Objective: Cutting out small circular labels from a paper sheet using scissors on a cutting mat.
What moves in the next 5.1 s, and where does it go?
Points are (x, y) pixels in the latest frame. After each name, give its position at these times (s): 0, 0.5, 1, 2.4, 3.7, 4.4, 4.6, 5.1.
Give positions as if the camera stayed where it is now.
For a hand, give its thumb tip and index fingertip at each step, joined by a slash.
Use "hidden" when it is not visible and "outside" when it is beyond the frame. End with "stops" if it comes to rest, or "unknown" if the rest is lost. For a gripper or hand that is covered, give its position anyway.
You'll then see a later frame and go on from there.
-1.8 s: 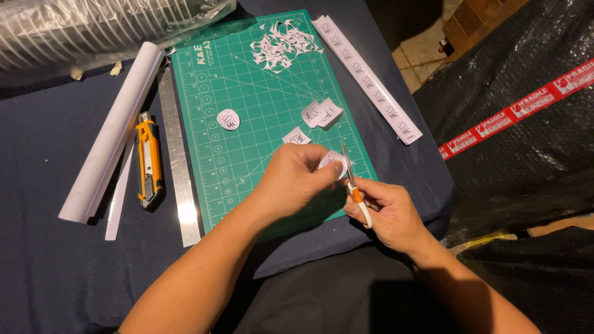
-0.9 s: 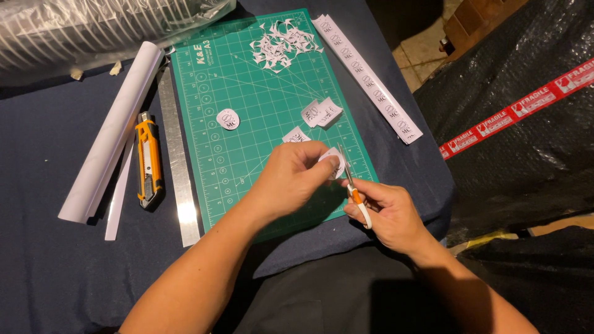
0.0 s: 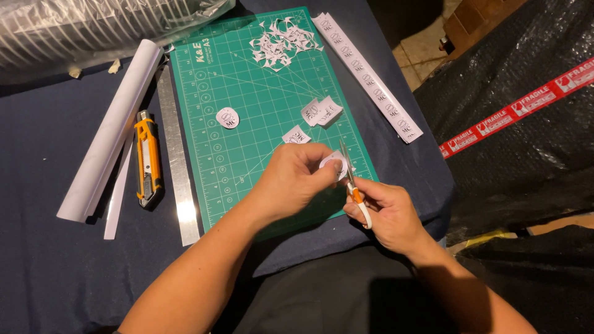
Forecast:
right hand: (344, 206)/(342, 181) (345, 210)/(340, 187) (343, 214)/(340, 192) (344, 212)/(338, 194) (341, 204)/(340, 181) stops

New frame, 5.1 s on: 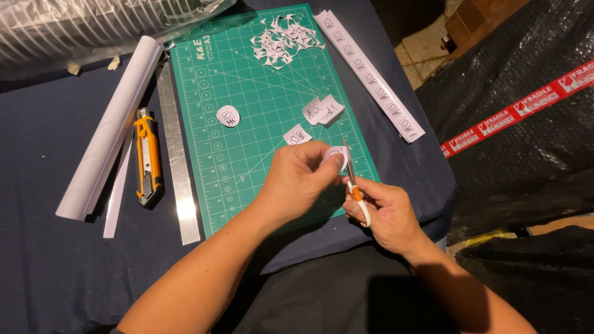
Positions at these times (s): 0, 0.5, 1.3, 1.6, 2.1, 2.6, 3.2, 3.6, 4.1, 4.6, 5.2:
orange and white scissors: (355, 188) (356, 190) (356, 190) (356, 192) (356, 193) (356, 195) (356, 197) stops
round white paper label: (336, 158) (338, 163) (336, 164) (335, 166) (335, 169) (334, 171) (332, 174) (329, 177) stops
left hand: (340, 159)/(342, 170) (342, 161)/(342, 173) (343, 163)/(342, 176) (342, 165)/(341, 179) (338, 172)/(335, 184) (340, 175)/(336, 188) (336, 179)/(332, 190) (333, 181)/(327, 193) (330, 183)/(327, 193) (332, 185)/(333, 194) (335, 187)/(335, 195)
right hand: (345, 204)/(343, 179) (347, 206)/(345, 181) (348, 204)/(345, 180) (347, 207)/(345, 182) (348, 211)/(344, 185) (348, 211)/(344, 185) (347, 215)/(343, 187) (348, 217)/(342, 192) stops

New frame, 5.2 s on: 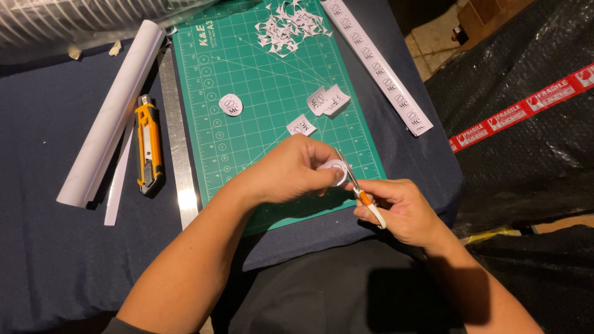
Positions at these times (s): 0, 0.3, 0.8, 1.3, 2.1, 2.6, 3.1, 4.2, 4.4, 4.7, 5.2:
orange and white scissors: (360, 193) (360, 194) (374, 155) (373, 146) (371, 156) (368, 161) (365, 162) (363, 162) (365, 162) stops
round white paper label: (334, 173) (334, 174) (344, 153) (342, 156) (342, 163) stops
thin white paper offcut: hidden hidden (372, 121) (380, 109) (372, 126) stops
left hand: (341, 179)/(341, 187) (338, 180)/(339, 190) (346, 155)/(349, 154) (343, 150)/(347, 157) (337, 153)/(340, 158) (334, 159)/(334, 161) (333, 154)/(332, 157) (330, 153)/(323, 160) (325, 148)/(321, 154) (329, 162)/(332, 162) (329, 165)/(336, 161)
right hand: (355, 211)/(347, 187) (355, 211)/(347, 187) (350, 169)/(358, 144) (347, 157)/(361, 136) (347, 167)/(360, 146) (345, 168)/(358, 149) (346, 169)/(357, 149) (344, 170)/(353, 150) (346, 170)/(355, 150) stops

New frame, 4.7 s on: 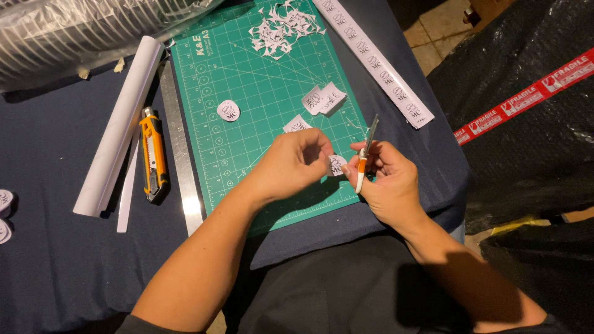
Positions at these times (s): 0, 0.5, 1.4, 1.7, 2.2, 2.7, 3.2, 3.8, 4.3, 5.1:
left hand: (324, 160)/(329, 160) (325, 163)/(333, 159) (330, 156)/(329, 157) (330, 156)/(325, 160) (338, 156)/(330, 163) (335, 163)/(332, 161) (329, 148)/(319, 156) (333, 159)/(321, 162) (339, 165)/(328, 168) (322, 145)/(314, 151)

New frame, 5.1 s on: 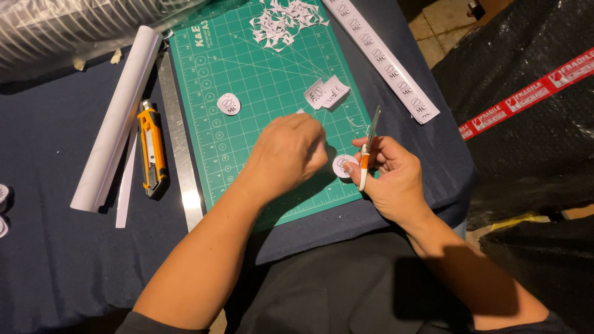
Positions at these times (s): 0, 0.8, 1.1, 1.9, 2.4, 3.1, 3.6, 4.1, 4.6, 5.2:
orange and white scissors: (366, 154) (368, 160) (359, 171) (386, 144) (389, 139) (386, 142) (390, 139) (389, 138) (388, 136) (379, 139)
round white paper label: (344, 166) (344, 175) (341, 192) (361, 157) (363, 153) (361, 156) (224, 86) (234, 83) stops
square white paper label: (300, 112) (300, 112) (300, 112) (300, 112) (300, 112) (300, 112) (300, 112) (300, 112) (300, 112) (331, 119)
thin white paper offcut: (355, 122) (355, 122) (349, 154) (327, 132) (306, 100) (282, 64) stops
left hand: (324, 140)/(315, 146) (337, 144)/(336, 135) (343, 153)/(343, 148) (321, 138)/(321, 137) (281, 25)/(298, 26) (356, 144)/(355, 148) (217, 81)/(214, 73) (226, 77)/(226, 81) (285, 106)/(277, 103) (341, 125)/(347, 106)
right hand: (345, 164)/(355, 141) (343, 176)/(351, 150) (337, 190)/(340, 164) (360, 153)/(372, 131) (363, 152)/(375, 131) (359, 153)/(374, 131) (365, 149)/(376, 128) (364, 150)/(376, 128) (366, 146)/(376, 124) (356, 152)/(366, 125)

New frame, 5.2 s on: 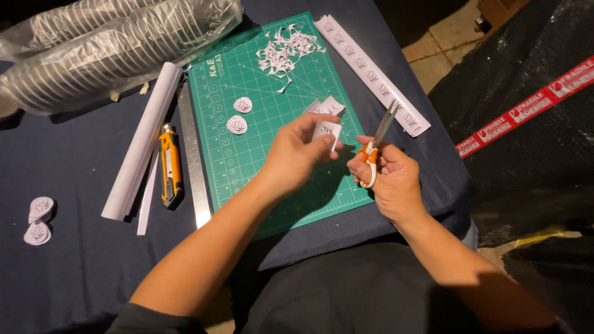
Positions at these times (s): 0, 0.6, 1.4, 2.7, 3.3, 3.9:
orange and white scissors: (371, 151) (374, 154) (377, 156) (375, 156) (367, 146) (340, 176)
square white paper label: (326, 135) (344, 150) (345, 161) (342, 163) (325, 148) (323, 151)
left hand: (334, 139)/(339, 122) (348, 150)/(349, 136) (275, 66)/(279, 68) (342, 159)/(343, 164) (333, 143)/(333, 152) (331, 144)/(332, 151)
right hand: (350, 164)/(359, 139) (348, 164)/(363, 143) (352, 165)/(366, 144) (349, 165)/(363, 144) (350, 155)/(355, 136) (329, 192)/(327, 178)

